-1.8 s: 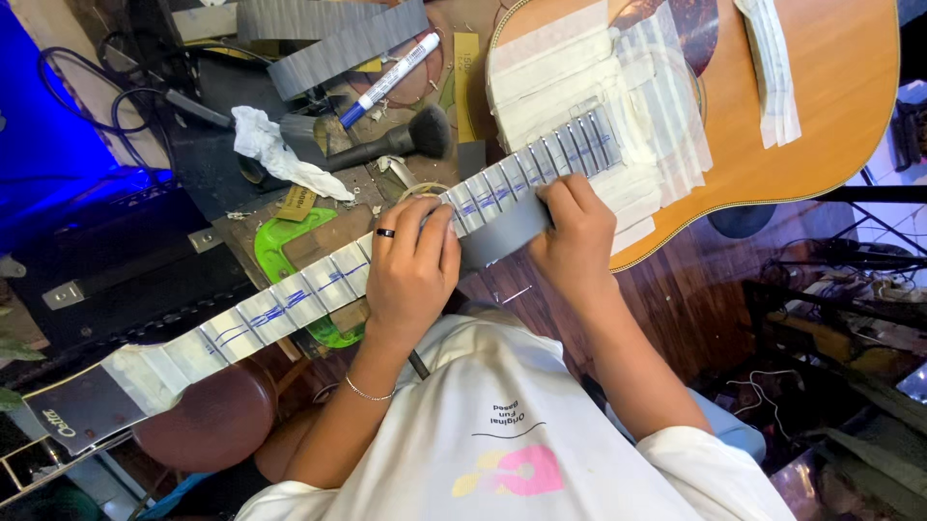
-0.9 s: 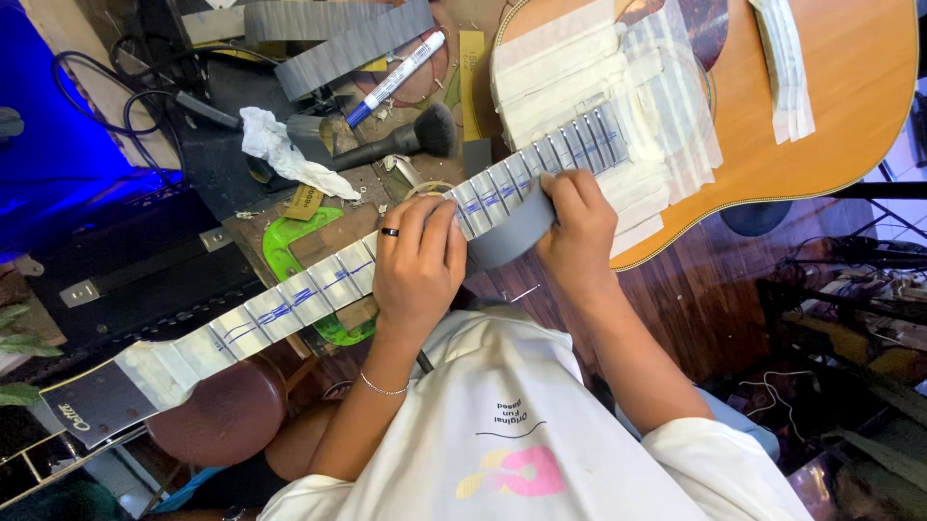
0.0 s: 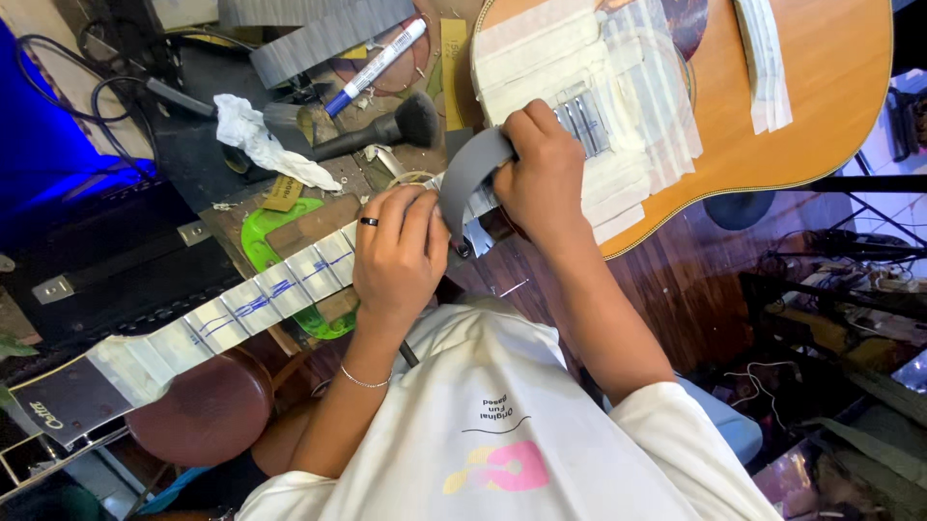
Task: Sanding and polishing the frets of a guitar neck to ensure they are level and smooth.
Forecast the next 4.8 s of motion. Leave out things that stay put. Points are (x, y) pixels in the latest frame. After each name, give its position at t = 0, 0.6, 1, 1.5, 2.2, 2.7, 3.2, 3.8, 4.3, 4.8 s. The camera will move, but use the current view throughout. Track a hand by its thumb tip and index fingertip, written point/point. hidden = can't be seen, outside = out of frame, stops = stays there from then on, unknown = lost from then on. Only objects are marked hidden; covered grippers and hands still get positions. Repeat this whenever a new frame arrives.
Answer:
long gray sandpaper strip with yellow backing: (466, 168) (493, 231) (496, 228) (524, 264) (506, 240) (509, 253) (483, 208) (484, 206) (496, 244) (664, 293)
left hand: (435, 208)/(437, 200) (433, 202)/(434, 193) (433, 199)/(434, 190) (431, 198)/(432, 190) (431, 197)/(434, 187) (428, 198)/(429, 189) (425, 208)/(431, 197) (436, 216)/(439, 206) (434, 211)/(435, 202) (558, 254)/(545, 229)
right hand: (523, 163)/(513, 155) (543, 213)/(531, 194) (539, 203)/(529, 192) (532, 204)/(538, 211) (517, 185)/(525, 192) (518, 187)/(525, 197) (512, 166)/(514, 163) (527, 179)/(526, 180) (525, 205)/(532, 211) (594, 254)/(590, 248)

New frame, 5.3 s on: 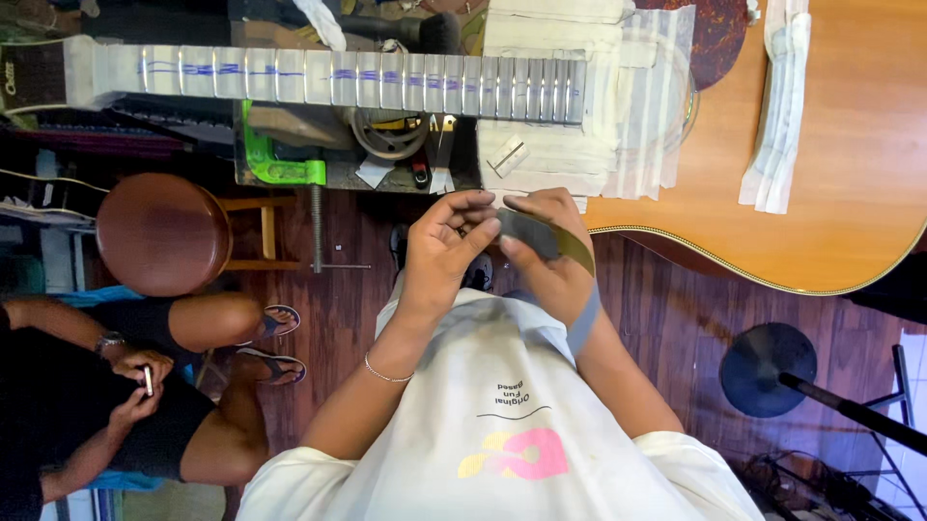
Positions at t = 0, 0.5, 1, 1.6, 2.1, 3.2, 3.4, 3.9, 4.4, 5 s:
long gray sandpaper strip with yellow backing: (568, 249) (567, 281) (569, 296) (549, 288) (528, 260) (527, 185) (534, 185) (544, 189) (535, 224) (376, 228)
left hand: (494, 220)/(486, 194) (498, 248)/(491, 223) (500, 263)/(496, 234) (491, 260)/(484, 234) (471, 229)/(467, 213) (479, 160)/(481, 148) (482, 158)/(483, 148) (484, 160)/(488, 148) (483, 198)/(481, 172) (307, 234)/(287, 204)
right hand: (506, 234)/(512, 202) (502, 273)/(510, 232) (500, 288)/(508, 252) (485, 278)/(491, 244) (471, 242)/(474, 210) (473, 165)/(483, 132) (475, 168)/(486, 131) (486, 175)/(498, 139) (475, 204)/(489, 167) (287, 245)/(284, 200)

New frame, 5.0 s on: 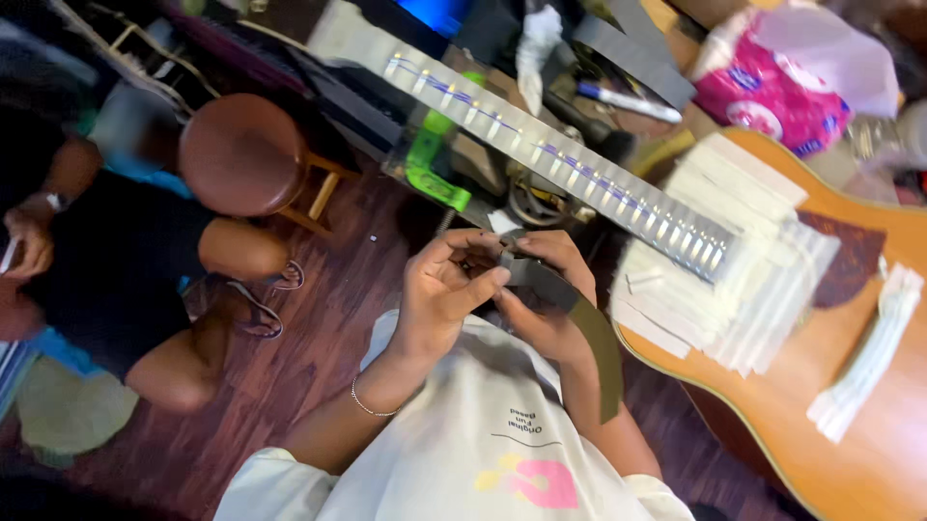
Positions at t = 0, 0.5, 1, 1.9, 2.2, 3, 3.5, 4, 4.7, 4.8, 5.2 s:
long gray sandpaper strip with yellow backing: (577, 305) (405, 283) (390, 291) (373, 316) (380, 301) (528, 231) (613, 188) (620, 196) (610, 238) (609, 240) (640, 260)
left hand: (506, 273)/(496, 238) (350, 307)/(318, 277) (332, 326)/(307, 308) (322, 352)/(289, 329) (320, 351)/(291, 335) (427, 267)/(412, 229) (505, 219)/(515, 226) (553, 244)/(542, 223) (560, 282)/(542, 267) (557, 287)/(541, 274) (554, 316)/(547, 318)
right hand: (498, 279)/(521, 246) (332, 312)/(336, 297) (319, 315)/(329, 317) (304, 330)/(315, 331) (307, 326)/(318, 326) (436, 226)/(437, 232) (513, 203)/(518, 208) (561, 257)/(534, 199) (593, 297)/(560, 258) (590, 304)/(555, 260) (583, 329)/(554, 270)

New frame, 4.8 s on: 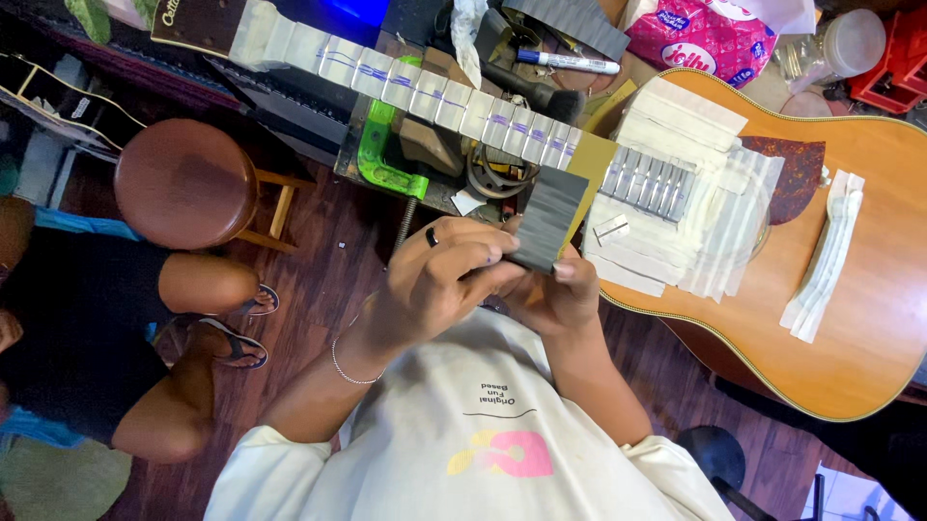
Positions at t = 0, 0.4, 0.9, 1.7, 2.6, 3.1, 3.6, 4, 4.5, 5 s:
long gray sandpaper strip with yellow backing: (562, 203) (594, 215) (622, 231) (657, 262) (716, 308) (719, 308) (664, 231) (615, 221) (629, 243) (643, 214)
small gray sandpaper scrap: hidden hidden hidden hidden hidden hidden hidden (519, 169) (476, 83) (474, 61)
left hand: (521, 259)/(502, 250) (523, 288)/(516, 291) (543, 281)/(561, 286) (562, 271)/(572, 244) (632, 316)/(641, 289) (633, 305)/(636, 260) (587, 222)/(600, 203) (535, 186)/(547, 175) (497, 98)/(510, 64) (499, 58)/(503, 61)
right hand: (558, 268)/(516, 233) (556, 295)/(516, 243) (561, 295)/(527, 252) (565, 252)/(560, 255) (628, 290)/(623, 292) (635, 286)/(632, 285) (590, 223)/(590, 229) (540, 208)/(542, 204) (581, 175)/(589, 176) (592, 162)/(601, 161)

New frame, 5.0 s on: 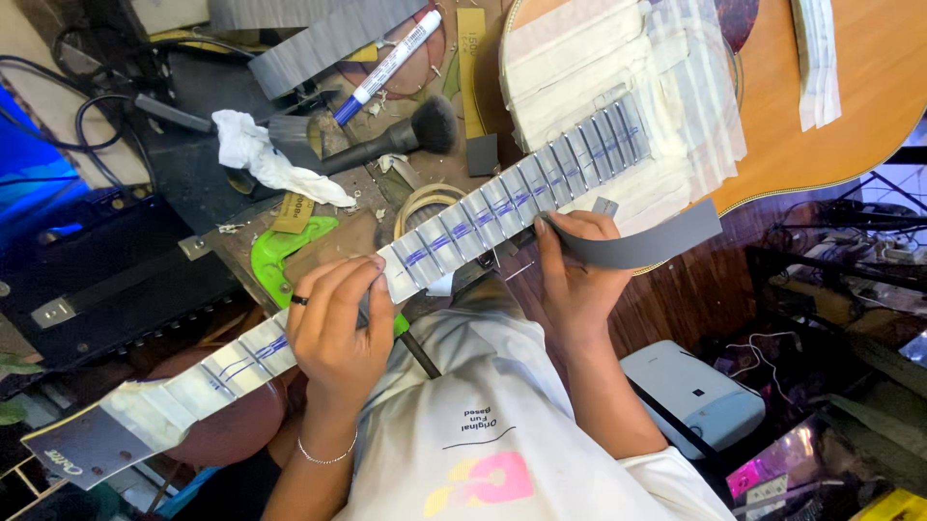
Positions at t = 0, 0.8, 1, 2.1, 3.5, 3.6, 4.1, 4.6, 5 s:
long gray sandpaper strip with yellow backing: (637, 249) (572, 128) (597, 252) (585, 166) (593, 234) (553, 160) (573, 140) (602, 203) (597, 183)
right hand: (538, 221)/(546, 217) (512, 181)/(528, 176) (533, 210)/(540, 209) (523, 194)/(535, 188) (525, 222)/(539, 216) (511, 185)/(527, 179) (520, 195)/(538, 195) (530, 214)/(546, 213) (528, 208)/(543, 207)

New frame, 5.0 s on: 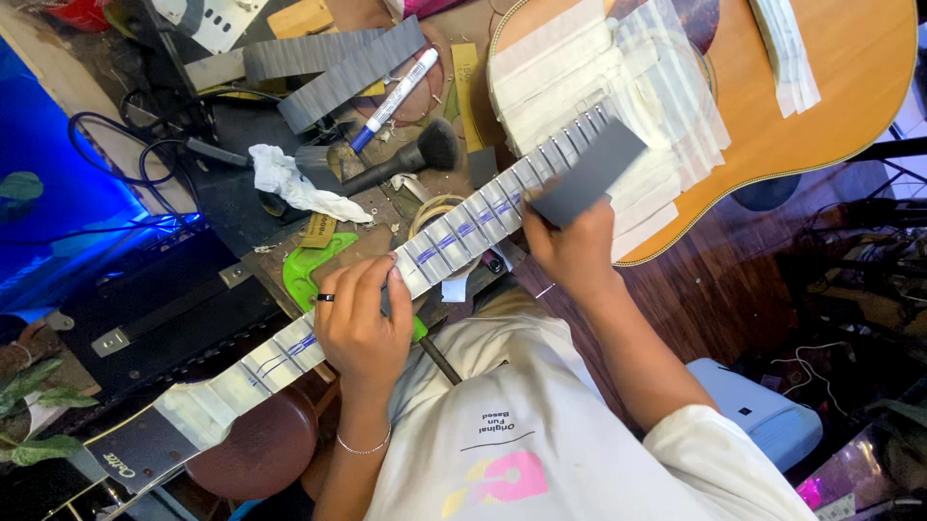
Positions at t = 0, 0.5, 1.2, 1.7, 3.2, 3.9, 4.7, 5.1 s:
long gray sandpaper strip with yellow backing: (588, 174) (612, 239) (575, 159) (596, 215) (523, 124) (584, 213) (603, 229) (606, 232)
right hand: (527, 203)/(541, 201) (536, 218)/(551, 220) (520, 194)/(533, 187) (536, 215)/(550, 211) (513, 180)/(529, 176) (528, 219)/(549, 221) (535, 221)/(554, 223) (536, 218)/(553, 226)

